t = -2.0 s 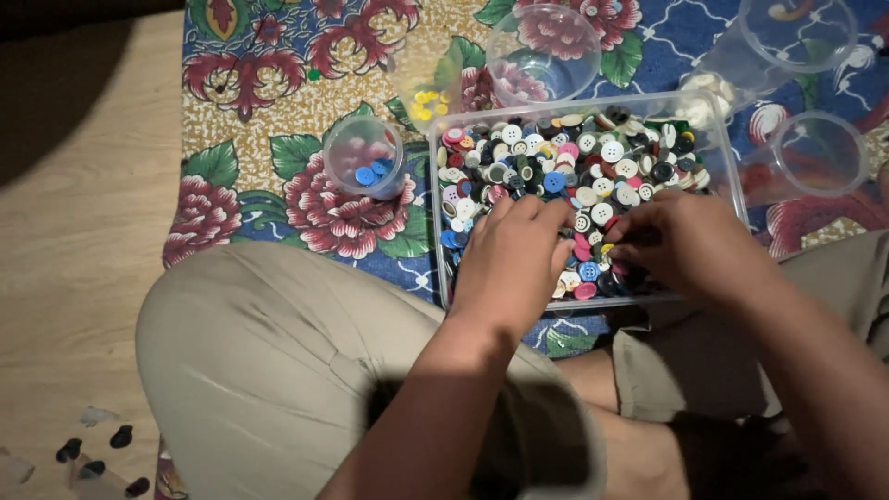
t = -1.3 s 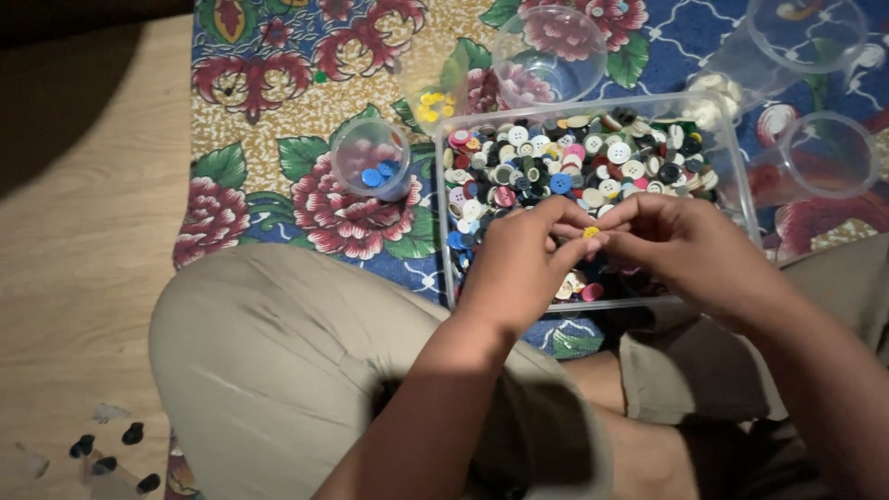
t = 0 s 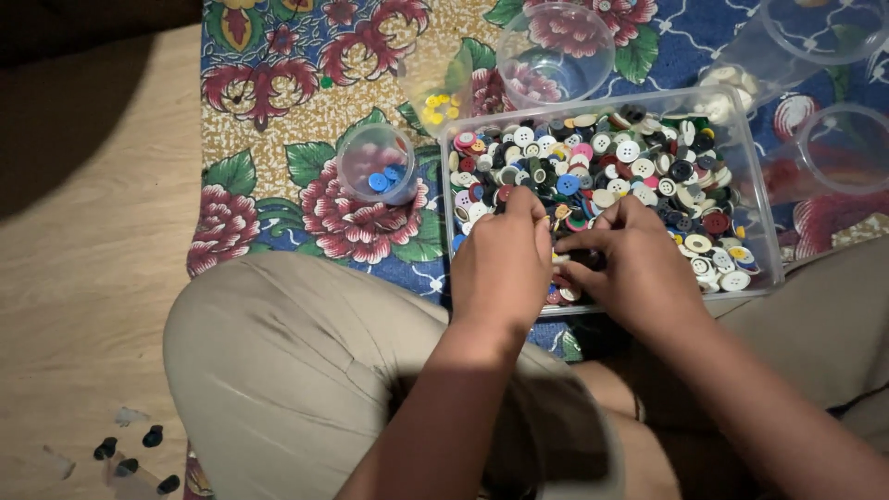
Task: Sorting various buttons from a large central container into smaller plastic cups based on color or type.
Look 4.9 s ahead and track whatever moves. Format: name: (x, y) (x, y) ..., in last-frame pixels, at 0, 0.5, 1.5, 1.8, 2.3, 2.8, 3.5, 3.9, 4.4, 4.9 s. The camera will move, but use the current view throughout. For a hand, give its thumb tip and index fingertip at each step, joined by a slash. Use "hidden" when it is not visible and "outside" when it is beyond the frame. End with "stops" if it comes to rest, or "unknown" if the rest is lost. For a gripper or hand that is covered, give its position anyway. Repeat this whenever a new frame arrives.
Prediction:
small yellow button: hidden (586, 229) (492, 137) (448, 100) hidden hidden hidden hidden hidden hidden
few white buttons: hidden hidden hidden hidden hidden hidden (613, 189) (637, 188) (636, 183) (636, 178)
left hand: (542, 225)/(538, 223) (558, 226)/(561, 216) (482, 151)/(482, 143) (420, 95)/(418, 95) (477, 154)/(468, 136) (541, 216)/(541, 206) (549, 233)/(548, 214) (562, 203)/(561, 177) (574, 180)/(576, 174) (552, 203)/(552, 190)
right hand: (571, 273)/(566, 258) (607, 238)/(597, 234) (593, 211)/(574, 194) (586, 210)/(570, 189) (627, 217)/(610, 190) (614, 225)/(593, 200) (623, 202)/(629, 177) (643, 199)/(654, 197) (675, 196)/(650, 183) (675, 178)/(670, 171)

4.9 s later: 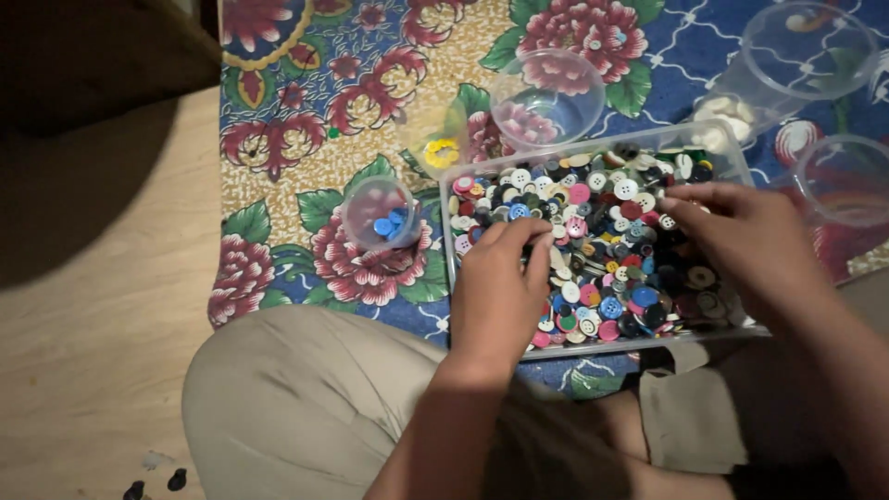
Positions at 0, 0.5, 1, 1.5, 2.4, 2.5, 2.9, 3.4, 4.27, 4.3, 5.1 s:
few white buttons: (633, 211) (632, 206) (604, 255) (644, 266) hidden hidden hidden hidden hidden hidden hidden
left hand: (544, 245)/(545, 230) (544, 246)/(546, 230) (587, 279)/(598, 245) (600, 274)/(591, 247) (591, 282)/(587, 254) (592, 283)/(588, 254) (588, 279)/(586, 254) (583, 297)/(585, 266) (590, 297)/(593, 264) (590, 298)/(593, 264) (602, 323)/(589, 320)
right hand: (673, 210)/(668, 201) (635, 210)/(645, 225) (622, 225)/(586, 209) (661, 255)/(636, 238) outside/(876, 15) outside/(863, 16) (645, 262)/(736, 233) (595, 233)/(609, 178) (646, 264)/(648, 250) (643, 253)/(636, 238) (652, 311)/(653, 297)

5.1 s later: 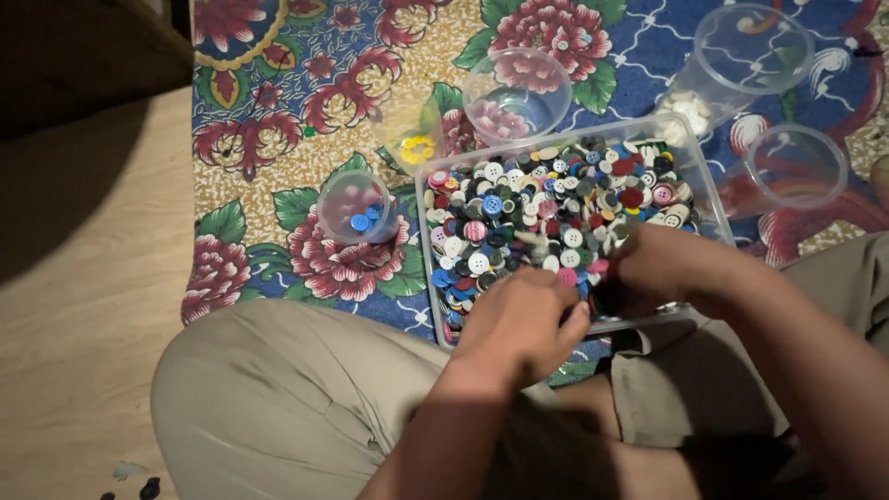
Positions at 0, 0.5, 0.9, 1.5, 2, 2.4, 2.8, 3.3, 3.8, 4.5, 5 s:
left hand: (578, 312)/(567, 311) (550, 282)/(560, 245) (553, 285)/(559, 243) (566, 284)/(560, 262) (580, 304)/(576, 299) (566, 304)/(560, 296) (545, 283)/(540, 275) (541, 285)/(518, 247) (578, 319)/(583, 278) (475, 242)/(469, 214) (418, 275)/(431, 278)
right hand: (626, 304)/(627, 291) (680, 233)/(652, 211) (622, 276)/(630, 246) (619, 286)/(615, 254) (628, 287)/(612, 253) (625, 298)/(614, 261) (626, 297)/(616, 255) (631, 296)/(615, 265) (635, 292)/(621, 260) (618, 293)/(598, 259) (516, 278)/(501, 267)

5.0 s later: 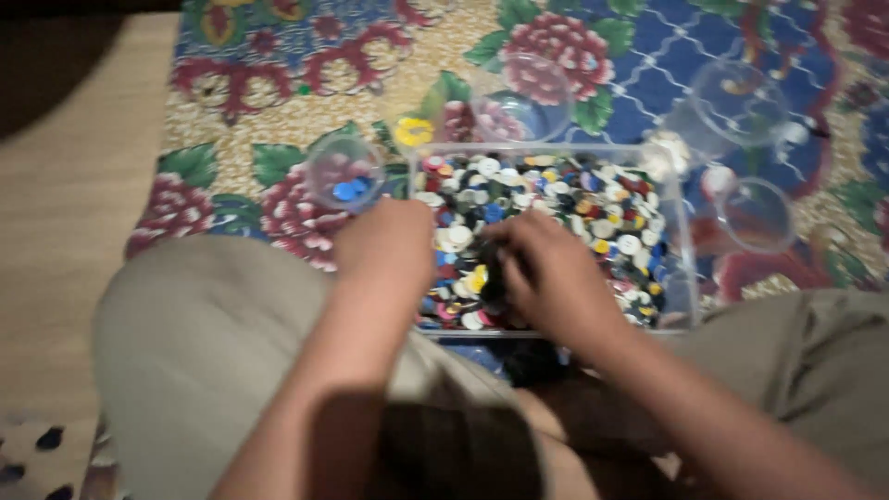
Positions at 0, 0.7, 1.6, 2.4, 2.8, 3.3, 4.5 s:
blue button: hidden hidden hidden hidden (463, 225) (501, 263) hidden
left hand: (404, 243)/(416, 249) (425, 252)/(438, 253) (445, 233)/(447, 226) (459, 246)/(464, 242) (465, 215)/(441, 202) (502, 254)/(494, 220) (440, 258)/(420, 241)
right hand: (503, 261)/(491, 248) (516, 246)/(511, 233) (595, 260)/(576, 230) (546, 303)/(534, 281) (550, 272)/(541, 252) (530, 250)/(520, 242) (478, 269)/(458, 243)

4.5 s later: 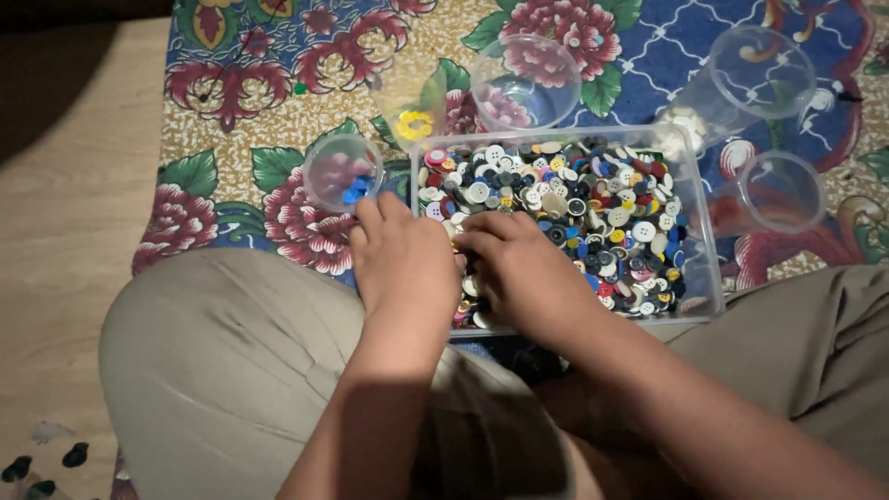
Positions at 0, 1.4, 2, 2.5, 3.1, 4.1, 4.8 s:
bunch of off-white buttons: hidden hidden hidden hidden hidden (583, 271) (568, 248)
left hand: (444, 264)/(422, 247) (467, 246)/(466, 236) (453, 224)/(450, 218) (332, 172)/(321, 163) (480, 257)/(488, 244) (483, 260)/(494, 253) (471, 267)/(497, 253)
right hand: (482, 274)/(460, 249) (519, 280)/(498, 261) (518, 278)/(494, 262) (547, 256)/(530, 244) (662, 224)/(654, 202) (592, 294)/(566, 260) (580, 257)/(573, 257)

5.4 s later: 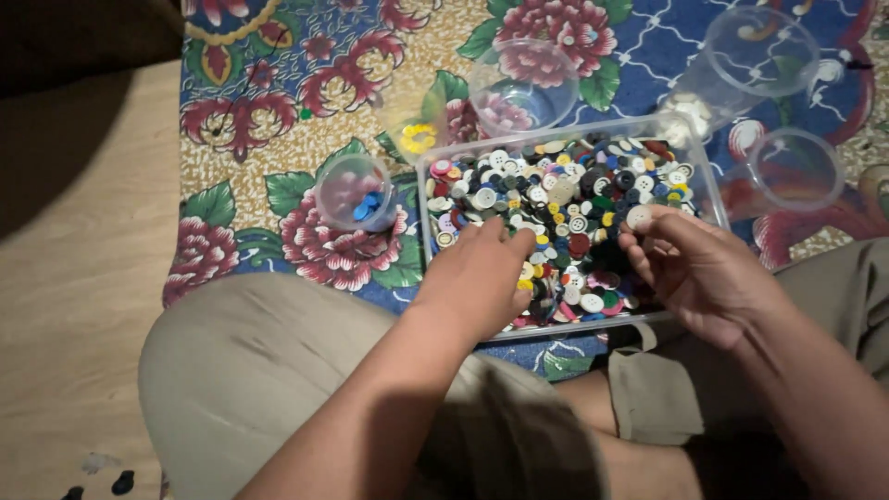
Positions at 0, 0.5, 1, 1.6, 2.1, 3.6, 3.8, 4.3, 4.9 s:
bunch of off-white buttons: (640, 218) (664, 229) (635, 245) (602, 264) (688, 213) hidden hidden hidden hidden
small pink button: hidden hidden hidden hidden hidden (556, 240) (574, 245) (666, 234) hidden
left hand: (515, 296)/(518, 250) (519, 248)/(526, 214) (517, 261)/(520, 228) (515, 246)/(521, 212) (597, 249)/(582, 234) (556, 243)/(547, 235) (570, 254)/(557, 239) (573, 314)/(572, 281) (567, 330)/(574, 318)
right hand: (651, 223)/(637, 214) (681, 231)/(649, 216) (580, 318)/(584, 291) (619, 264)/(609, 272) (706, 218)/(685, 200) (695, 180)/(683, 152) (580, 248)/(580, 230) (681, 226)/(678, 209) (855, 165)/(837, 163)

